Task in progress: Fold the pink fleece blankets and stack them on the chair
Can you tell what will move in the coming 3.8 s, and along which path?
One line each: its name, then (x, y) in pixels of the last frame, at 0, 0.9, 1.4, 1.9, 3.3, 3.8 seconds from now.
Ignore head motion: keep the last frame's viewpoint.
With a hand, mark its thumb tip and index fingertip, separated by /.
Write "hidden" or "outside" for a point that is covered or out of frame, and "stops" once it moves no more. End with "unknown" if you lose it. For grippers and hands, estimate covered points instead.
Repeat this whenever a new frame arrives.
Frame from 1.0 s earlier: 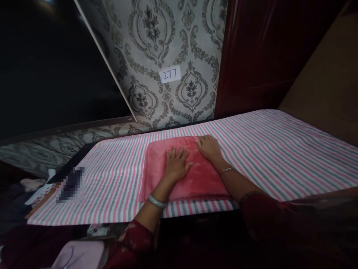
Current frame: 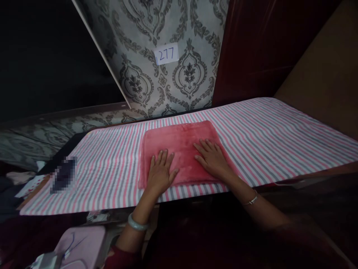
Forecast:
pink fleece blanket: (182, 152) (180, 150) (185, 157) (186, 163) (185, 160) (185, 160)
left hand: (175, 169)/(172, 154) (139, 175)/(144, 164) unknown
right hand: (195, 155)/(193, 144) (228, 160)/(217, 148) (220, 99)/(217, 97) (209, 123)/(207, 125) (192, 127)/(191, 125) (204, 160)/(201, 147)

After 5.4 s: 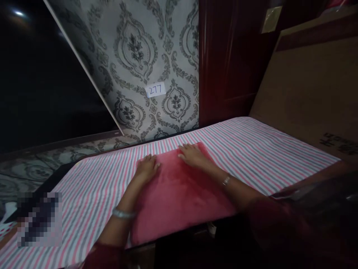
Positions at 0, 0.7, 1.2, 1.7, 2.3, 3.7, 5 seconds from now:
pink fleece blanket: (179, 188) (179, 188) (178, 188) (180, 190) (153, 126) (172, 171) (173, 171)
left hand: (158, 163)/(156, 156) (151, 157)/(151, 163) (150, 160)/(145, 162) (149, 160)/(147, 162) (119, 143)/(113, 136) (144, 188)/(144, 188) (141, 193)/(142, 186)
right hand: (180, 155)/(179, 147) (187, 147)/(190, 151) (193, 147)/(195, 144) (195, 148)/(195, 149) (213, 119)/(206, 102) (210, 167)/(214, 170) (208, 167)/(214, 171)

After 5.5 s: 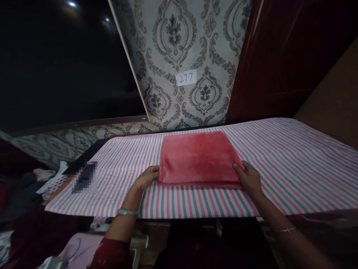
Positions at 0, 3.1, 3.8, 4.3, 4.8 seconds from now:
right hand: (234, 164)/(237, 169) (219, 133)/(218, 133) (237, 167)/(237, 167) (240, 171)/(240, 157) (242, 182)/(238, 168)

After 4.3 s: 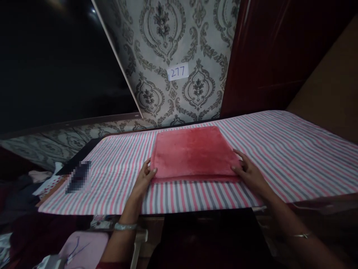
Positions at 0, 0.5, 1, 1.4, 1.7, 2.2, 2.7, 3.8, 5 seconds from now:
left hand: (158, 168)/(154, 159) (156, 178)/(152, 165) (156, 181)/(159, 168) (153, 181)/(158, 169) (149, 180)/(152, 171) (194, 156)/(187, 144) (182, 156)/(176, 147) (179, 134)/(174, 132) (178, 139)/(170, 134)
right hand: (231, 164)/(232, 151) (233, 175)/(229, 162) (235, 176)/(226, 161) (238, 176)/(228, 164) (240, 176)/(234, 164) (196, 147)/(194, 138) (196, 150)/(194, 141) (199, 131)/(201, 133) (195, 132)/(197, 127)

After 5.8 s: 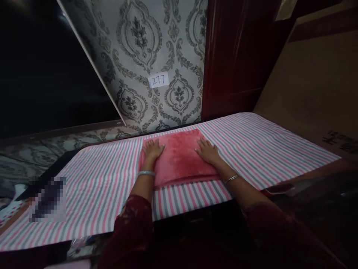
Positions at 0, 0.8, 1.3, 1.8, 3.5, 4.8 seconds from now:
pink fleece blanket: (179, 157) (179, 157) (179, 157) (177, 158) (183, 172) (179, 174)
left hand: (164, 144)/(157, 140) (160, 174)/(155, 162) (146, 190)/(146, 173) (139, 190)/(146, 176) (147, 144)/(145, 145) (149, 148)/(143, 149)
right hand: (196, 148)/(197, 141) (189, 161)/(189, 151) (202, 178)/(198, 162) (215, 174)/(204, 161) (199, 135)/(201, 134) (191, 138)/(193, 133)

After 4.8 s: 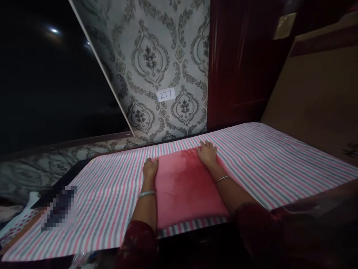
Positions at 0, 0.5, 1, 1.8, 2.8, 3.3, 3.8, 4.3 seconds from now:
pink fleece blanket: (187, 185) (188, 184) (188, 183) (188, 169) (192, 172) (191, 172) (191, 171) (186, 168)
left hand: (157, 158)/(151, 158) (158, 157)/(156, 161) (159, 155)/(155, 155) (150, 205)/(153, 198) (153, 190)/(154, 191) (150, 193)/(150, 195) (148, 197)/(148, 199) (151, 196)/(150, 196)

